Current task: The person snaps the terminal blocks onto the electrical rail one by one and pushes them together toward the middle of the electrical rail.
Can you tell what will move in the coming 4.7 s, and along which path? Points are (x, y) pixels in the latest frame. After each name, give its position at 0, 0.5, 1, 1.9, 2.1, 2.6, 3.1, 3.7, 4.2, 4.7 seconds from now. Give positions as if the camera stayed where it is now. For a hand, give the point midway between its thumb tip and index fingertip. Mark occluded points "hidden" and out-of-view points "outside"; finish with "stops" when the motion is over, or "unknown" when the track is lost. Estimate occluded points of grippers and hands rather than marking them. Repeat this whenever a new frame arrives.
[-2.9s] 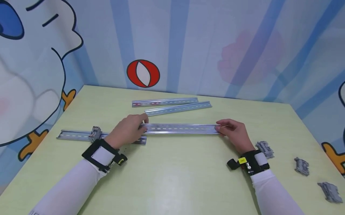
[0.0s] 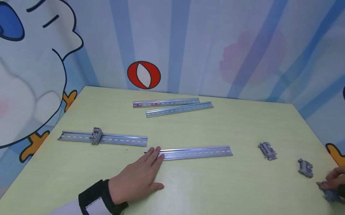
gray terminal block: hidden hidden hidden (271, 130) (261, 131) (234, 148) (230, 146) stops
stack of gray terminal blocks: (308, 171) (293, 158) (275, 141) (275, 144) stops
stack of gray terminal blocks: (306, 168) (282, 146) (268, 132) stops

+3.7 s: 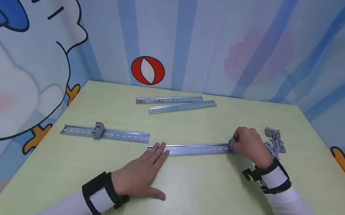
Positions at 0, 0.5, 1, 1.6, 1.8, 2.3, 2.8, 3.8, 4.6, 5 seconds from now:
gray terminal block: (233, 146) (233, 146) (232, 145) (218, 146) (211, 146) (198, 147) (191, 147) stops
right hand: (229, 138) (228, 140) (227, 142) (215, 142) (208, 143) (195, 144) (189, 144) (203, 137) (259, 130) (267, 143)

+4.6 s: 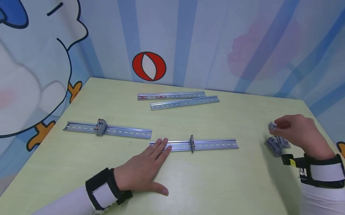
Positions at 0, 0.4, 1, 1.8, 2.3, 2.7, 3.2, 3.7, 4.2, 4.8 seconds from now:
gray terminal block: (274, 146) (274, 146) (272, 144) (266, 140) (241, 142) (238, 143) (237, 142) stops
right hand: (263, 126) (270, 139) (266, 143) (257, 137) (234, 139) (234, 138) (233, 136) (232, 135) (232, 135) (233, 139)

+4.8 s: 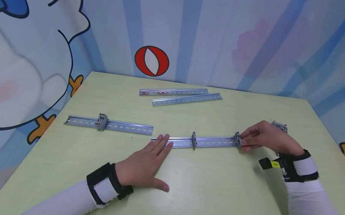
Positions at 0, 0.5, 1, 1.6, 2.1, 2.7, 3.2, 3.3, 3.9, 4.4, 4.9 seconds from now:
gray terminal block: (238, 140) (231, 141) (215, 141) (198, 140) stops
gray terminal block: hidden hidden (274, 145) (274, 145) (274, 145) (274, 145) (274, 145) (274, 145) (273, 145) (268, 143) (263, 142)
right hand: (235, 138) (229, 138) (213, 138) (198, 140) (194, 141) (205, 136) (251, 127) (263, 130) (265, 143) (262, 143) (256, 141)

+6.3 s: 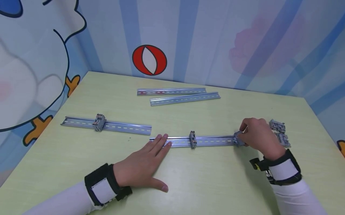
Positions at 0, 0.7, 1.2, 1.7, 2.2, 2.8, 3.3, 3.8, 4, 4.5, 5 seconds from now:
gray terminal block: (239, 139) (237, 138) (237, 138) (236, 138) (236, 138) (234, 138) (218, 138) (203, 139) (200, 139) (197, 139) (196, 139)
right hand: (234, 132) (233, 131) (233, 131) (232, 131) (231, 131) (230, 134) (215, 135) (203, 134) (199, 135) (195, 136) (205, 136)

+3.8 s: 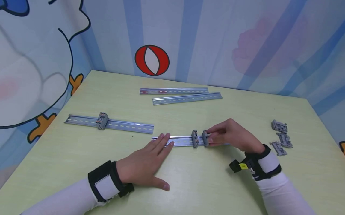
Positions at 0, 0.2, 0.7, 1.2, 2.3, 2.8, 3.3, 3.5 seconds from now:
slotted metal rail: (196, 142) (196, 142) (196, 142) (196, 142) (208, 125) (205, 123) stops
gray terminal block: (194, 139) (194, 139) (194, 139) (194, 139) (201, 123) stops
gray terminal block: (196, 139) (196, 139) (196, 139) (196, 139) (204, 123) stops
gray terminal block: (205, 139) (201, 139) (199, 139) (198, 138) (206, 123) stops
right hand: (205, 134) (201, 135) (197, 135) (207, 136) (235, 125) (233, 117) (216, 96) (215, 96)

